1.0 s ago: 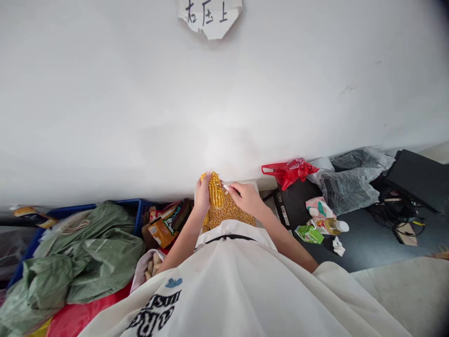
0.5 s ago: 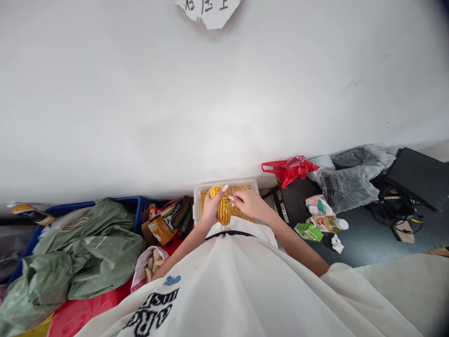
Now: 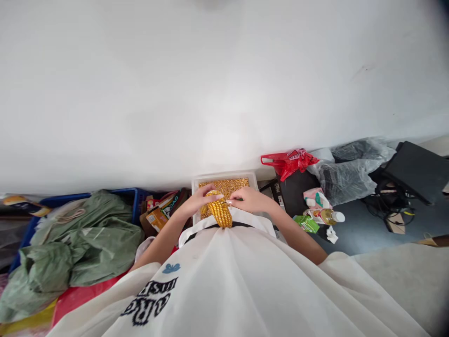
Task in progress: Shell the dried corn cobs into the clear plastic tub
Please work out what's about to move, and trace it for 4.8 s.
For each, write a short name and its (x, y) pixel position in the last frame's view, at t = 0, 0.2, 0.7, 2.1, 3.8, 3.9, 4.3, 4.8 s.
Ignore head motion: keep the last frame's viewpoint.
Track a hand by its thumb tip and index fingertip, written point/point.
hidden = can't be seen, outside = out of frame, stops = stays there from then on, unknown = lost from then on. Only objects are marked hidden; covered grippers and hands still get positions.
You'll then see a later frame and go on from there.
yellow dried corn cob: (220, 212) (222, 213) (222, 213) (224, 208) (223, 209) (223, 210) (222, 212) (224, 188)
small green-handled metal pick: (235, 198) hidden hidden (231, 193) (227, 194) (227, 194) (224, 194) (235, 179)
left hand: (222, 196)/(221, 196) (226, 196)/(225, 201) (227, 197)/(225, 200) (215, 183)/(223, 192) (220, 179)/(225, 192) (219, 179)/(225, 192) (216, 182)/(223, 196) (214, 164)/(223, 176)
right hand: (231, 203)/(236, 209) (231, 204)/(238, 210) (232, 210)/(231, 215) (224, 197)/(228, 203) (224, 200)/(227, 201) (225, 200)/(227, 202) (223, 199)/(225, 206) (230, 181)/(234, 189)

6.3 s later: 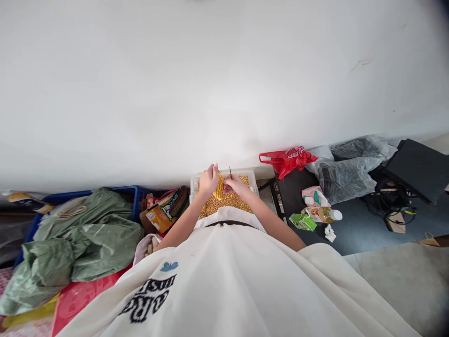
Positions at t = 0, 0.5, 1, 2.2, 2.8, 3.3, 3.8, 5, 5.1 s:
small green-handled metal pick: (231, 175) (228, 174) (222, 182) (227, 177) (228, 177) (226, 181) (235, 174) (243, 190) (241, 191)
left hand: (217, 165)/(220, 174) (207, 162)/(214, 174) (212, 166)/(216, 178) (209, 167)/(213, 178) (210, 167)/(214, 178) (199, 166)/(208, 175) (201, 169)/(211, 173) (211, 189)/(226, 189) (211, 190)/(227, 189)
right hand: (223, 182)/(228, 182) (222, 183)/(230, 183) (222, 188)/(223, 189) (221, 185)/(226, 187) (223, 187)/(227, 185) (219, 186)/(226, 187) (225, 178)/(232, 180) (246, 195)/(242, 193) (244, 196)/(241, 195)

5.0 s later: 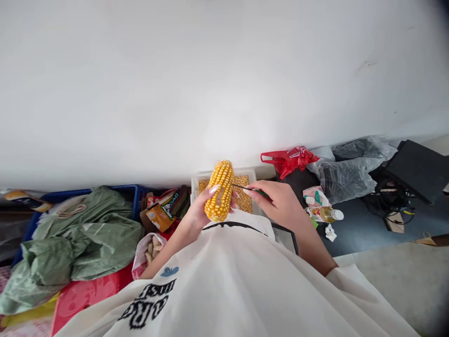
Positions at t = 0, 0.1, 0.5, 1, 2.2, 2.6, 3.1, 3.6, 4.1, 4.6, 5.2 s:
yellow dried corn cob: (220, 191) (218, 189) (219, 190) (219, 190) (225, 192) (227, 198) (228, 213) (228, 218) (227, 211) (231, 199) (234, 206)
small green-handled metal pick: (249, 190) (247, 191) (246, 189) (242, 187) (240, 189) (239, 194) (243, 195) (246, 196) (249, 198) (253, 185) (255, 192)
left hand: (217, 189)/(232, 188) (218, 190)/(232, 189) (216, 185)/(231, 179) (217, 184)/(229, 179) (229, 186)/(234, 179) (233, 196)/(237, 194) (243, 214)/(246, 206) (242, 219)/(243, 208) (235, 206)/(240, 199) (234, 187)/(242, 192) (240, 200)/(243, 192)
right hand: (253, 195)/(248, 193) (251, 195)/(247, 195) (247, 192)/(245, 196) (248, 192)/(242, 190) (244, 189)/(253, 196) (244, 193)/(250, 200) (244, 209)/(250, 214) (243, 214)/(246, 218) (245, 200)/(246, 205) (249, 184)/(247, 189) (250, 192)/(247, 194)

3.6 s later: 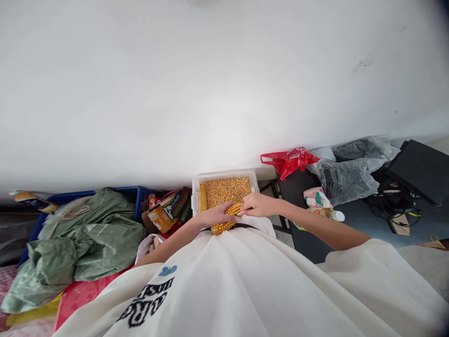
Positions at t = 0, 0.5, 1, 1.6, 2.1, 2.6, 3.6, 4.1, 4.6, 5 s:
yellow dried corn cob: (226, 218) (225, 211) (230, 200) (233, 206) (231, 206) (232, 206) (232, 209) (231, 206) stops
small green-handled metal pick: (244, 197) (247, 198) (251, 186) (253, 192) (244, 198) (244, 197) (246, 194) (246, 192) stops
left hand: (239, 220)/(241, 209) (233, 207)/(239, 200) (232, 187)/(241, 192) (238, 201)/(241, 193) (236, 201)/(236, 190) (235, 204)/(238, 191) stops
right hand: (241, 214)/(245, 219) (243, 201)/(245, 206) (247, 185)/(246, 190) (249, 192)/(246, 195) (246, 199)/(248, 204) (246, 199)/(250, 203) (245, 199)/(249, 204) (245, 195)/(248, 199) (245, 199)/(250, 204) (248, 194)/(255, 201)

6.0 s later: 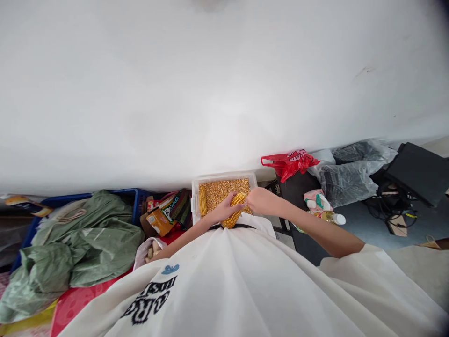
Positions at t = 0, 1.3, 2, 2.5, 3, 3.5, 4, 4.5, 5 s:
right hand: (249, 203)/(254, 206) (253, 196)/(258, 201) (252, 199)/(257, 204) (250, 199)/(255, 204) (249, 198)/(248, 201) (251, 195)/(255, 200) (247, 198)/(254, 203) (250, 193)/(257, 199) (248, 194)/(255, 200)

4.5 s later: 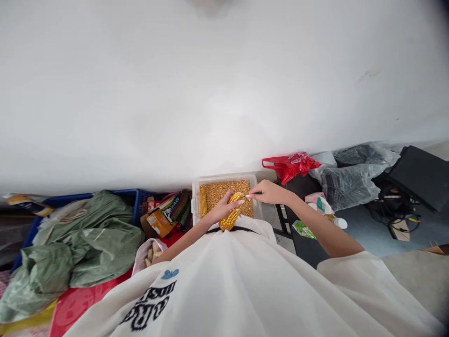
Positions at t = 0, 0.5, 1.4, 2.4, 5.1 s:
yellow dried corn cob: (232, 212) (231, 211) (230, 210) (229, 213) (230, 187)
small green-handled metal pick: (253, 194) (250, 196) (249, 191) (246, 194) (349, 234)
left hand: (242, 202)/(239, 199) (241, 201)/(237, 198) (240, 199)/(240, 195) (239, 203)/(239, 197) (227, 170)/(234, 174)
right hand: (251, 197)/(258, 203) (249, 197)/(256, 203) (250, 194)/(251, 198) (246, 198)/(245, 203) (364, 214)/(321, 222)

